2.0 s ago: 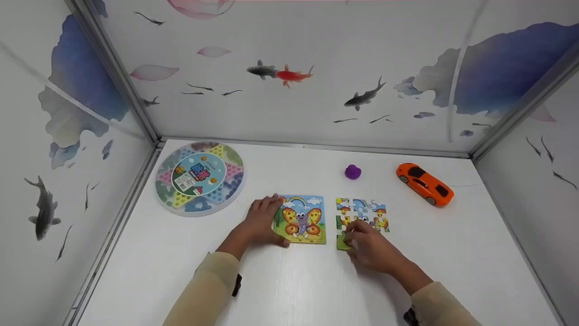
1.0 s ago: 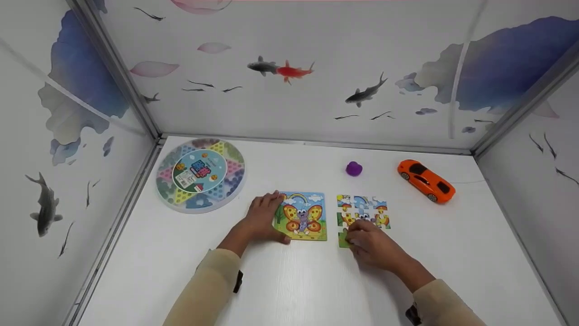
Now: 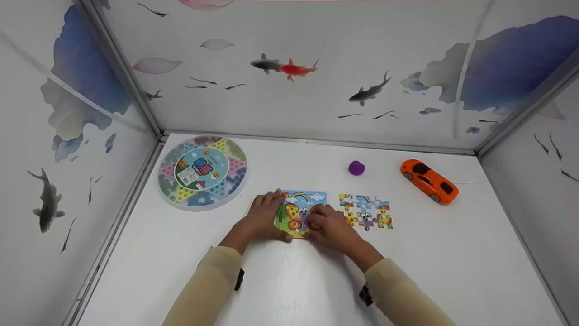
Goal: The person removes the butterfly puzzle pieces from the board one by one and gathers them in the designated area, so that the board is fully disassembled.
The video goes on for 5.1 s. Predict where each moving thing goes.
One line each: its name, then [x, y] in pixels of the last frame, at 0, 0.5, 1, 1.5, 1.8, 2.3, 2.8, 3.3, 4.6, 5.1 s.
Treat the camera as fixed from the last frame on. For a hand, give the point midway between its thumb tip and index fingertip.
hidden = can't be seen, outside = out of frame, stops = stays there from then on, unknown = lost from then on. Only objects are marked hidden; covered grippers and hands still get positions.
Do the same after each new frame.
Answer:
puzzle piece with purple butterfly tail: [302, 231] [301, 231] [300, 231] [300, 230] [300, 230] [300, 231] [300, 230] [303, 229] [350, 230] [366, 234]
right hand: [309, 229] [302, 226] [302, 226] [302, 226] [301, 223] [302, 224] [302, 227] [304, 227] [356, 236] [372, 242]

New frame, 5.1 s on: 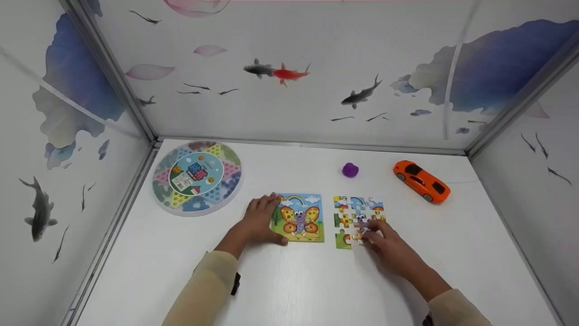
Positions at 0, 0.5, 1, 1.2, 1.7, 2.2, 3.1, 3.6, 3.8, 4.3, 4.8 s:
right hand: [367, 243] [366, 246] [366, 246] [365, 247] [357, 241] [325, 229] [310, 229] stops

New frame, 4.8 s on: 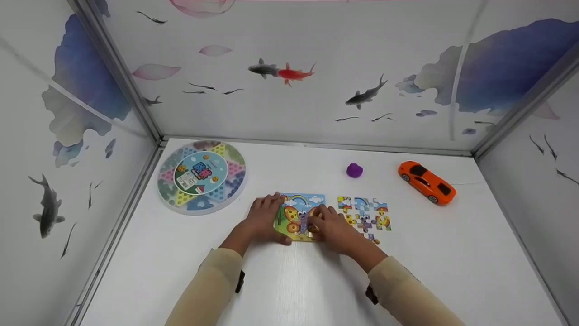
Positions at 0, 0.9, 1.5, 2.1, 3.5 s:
green and orange corner puzzle piece: [315, 231] [318, 230] [341, 230] [366, 232] [386, 243]
right hand: [314, 229] [322, 232] [343, 237] [366, 240] [386, 248]

